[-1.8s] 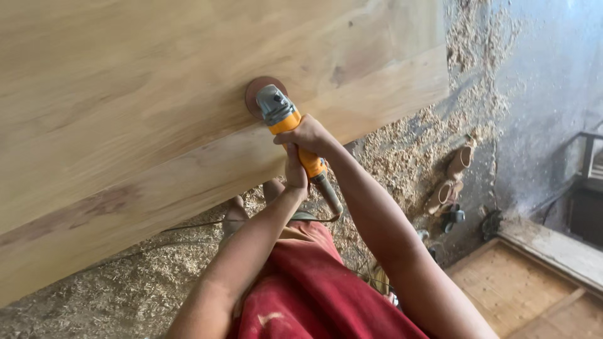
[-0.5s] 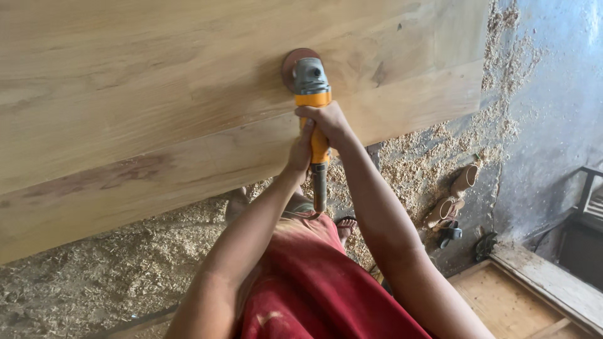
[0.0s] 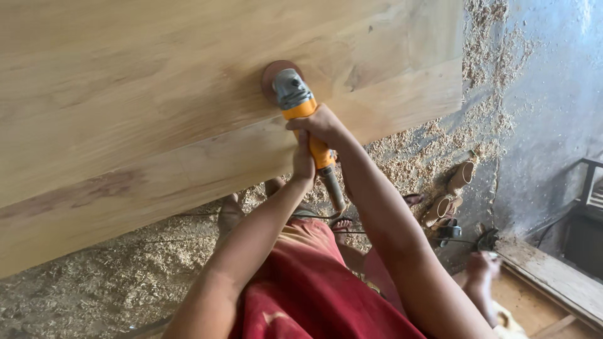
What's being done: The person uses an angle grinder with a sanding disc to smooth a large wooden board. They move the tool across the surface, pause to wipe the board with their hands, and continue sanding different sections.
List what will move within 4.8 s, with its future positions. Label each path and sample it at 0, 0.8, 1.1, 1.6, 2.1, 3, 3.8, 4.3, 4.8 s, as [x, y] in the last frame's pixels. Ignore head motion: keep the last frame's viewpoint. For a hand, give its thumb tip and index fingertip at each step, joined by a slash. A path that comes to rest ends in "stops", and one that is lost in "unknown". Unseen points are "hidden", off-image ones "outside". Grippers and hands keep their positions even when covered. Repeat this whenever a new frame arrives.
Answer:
orange angle grinder with sanding disc: [302, 114] [322, 110] [251, 138] [124, 184] [132, 174] [183, 140] [84, 169] [47, 194] [167, 160]
left hand: [298, 131]/[320, 133] [319, 122]/[333, 132] [251, 153]/[272, 163] [127, 204]/[163, 204] [143, 190]/[178, 184] [179, 157]/[213, 171] [78, 187]/[118, 196] [60, 216]/[105, 204] [165, 176]/[197, 174]
right hand: [289, 126]/[295, 123] [308, 116]/[308, 113] [233, 149]/[236, 141] [108, 203]/[124, 190] [114, 200]/[137, 188] [165, 150]/[173, 145] [66, 178]/[81, 172] [23, 220]/[58, 202] [151, 177]/[166, 170]

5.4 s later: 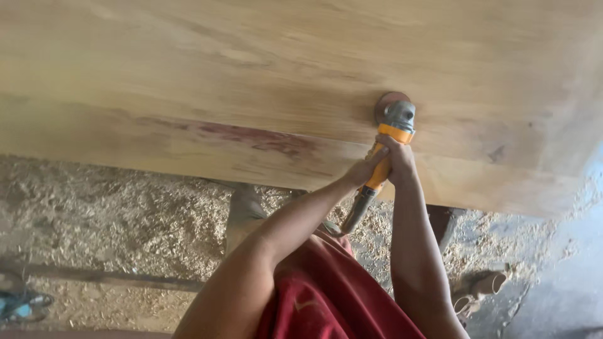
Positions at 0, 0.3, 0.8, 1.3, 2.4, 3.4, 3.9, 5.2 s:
orange angle grinder with sanding disc: [393, 139] [316, 112] [184, 114] [237, 146] [237, 136] [243, 146] [297, 155] [225, 126]
left hand: [389, 144]/[393, 165] [308, 124]/[321, 145] [177, 132]/[211, 146] [234, 164]/[260, 167] [226, 149]/[247, 168] [236, 159]/[259, 173] [287, 163]/[297, 182] [219, 140]/[245, 155]
right hand: [381, 137]/[380, 134] [302, 114]/[306, 112] [164, 126]/[185, 125] [218, 158]/[236, 157] [219, 137]/[228, 137] [225, 153]/[236, 154] [281, 154]/[286, 153] [205, 133]/[217, 135]

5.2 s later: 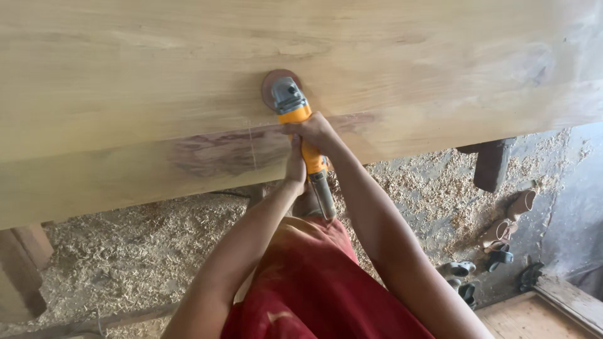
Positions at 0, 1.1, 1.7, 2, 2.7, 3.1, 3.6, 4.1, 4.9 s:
orange angle grinder with sanding disc: [297, 120] [281, 110] [105, 247] [25, 332] outside outside outside outside outside
left hand: [294, 135]/[319, 142] [319, 167]/[309, 164] [201, 252]/[199, 243] [144, 299]/[145, 292] outside outside outside outside outside
right hand: [284, 131]/[291, 130] [271, 112]/[266, 94] [107, 239]/[103, 222] [32, 328]/[27, 306] outside outside outside outside outside

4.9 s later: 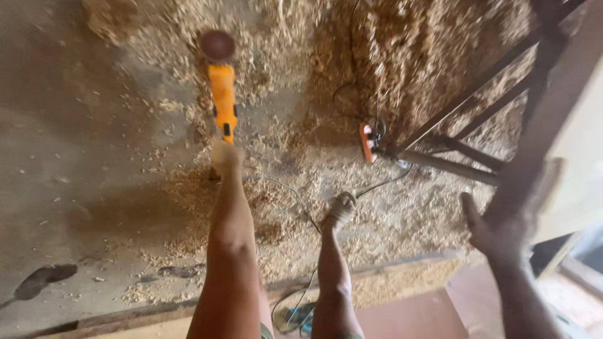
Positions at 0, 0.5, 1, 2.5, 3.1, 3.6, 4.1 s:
orange angle grinder with sanding disc: [221, 80] [205, 85] [206, 90] [216, 84] stops
left hand: [235, 146]/[227, 146] [227, 138]/[218, 143] [240, 136]/[218, 134] unknown
right hand: [458, 196]/[540, 162] [474, 223]/[514, 209] [472, 222]/[529, 196] [330, 237]/[337, 216] [329, 242]/[338, 220] [333, 237]/[341, 215] [340, 228]/[351, 209]

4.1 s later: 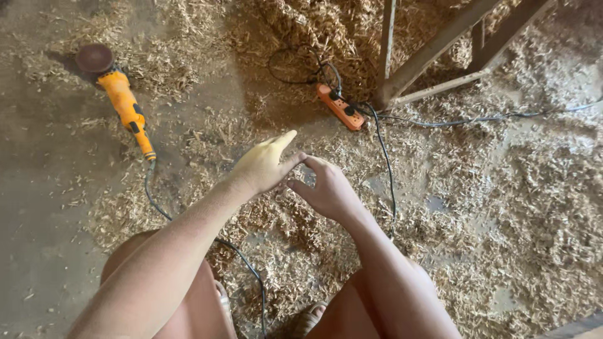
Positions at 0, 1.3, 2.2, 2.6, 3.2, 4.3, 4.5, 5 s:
left hand: [306, 154]/[292, 130] [316, 151]/[302, 131] [286, 197]/[285, 191] [138, 160]/[145, 165] [13, 23]/[30, 22] outside outside outside
right hand: [289, 184]/[302, 155] [302, 173]/[311, 149] [302, 189]/[299, 192] [317, 195]/[297, 225] outside outside outside outside

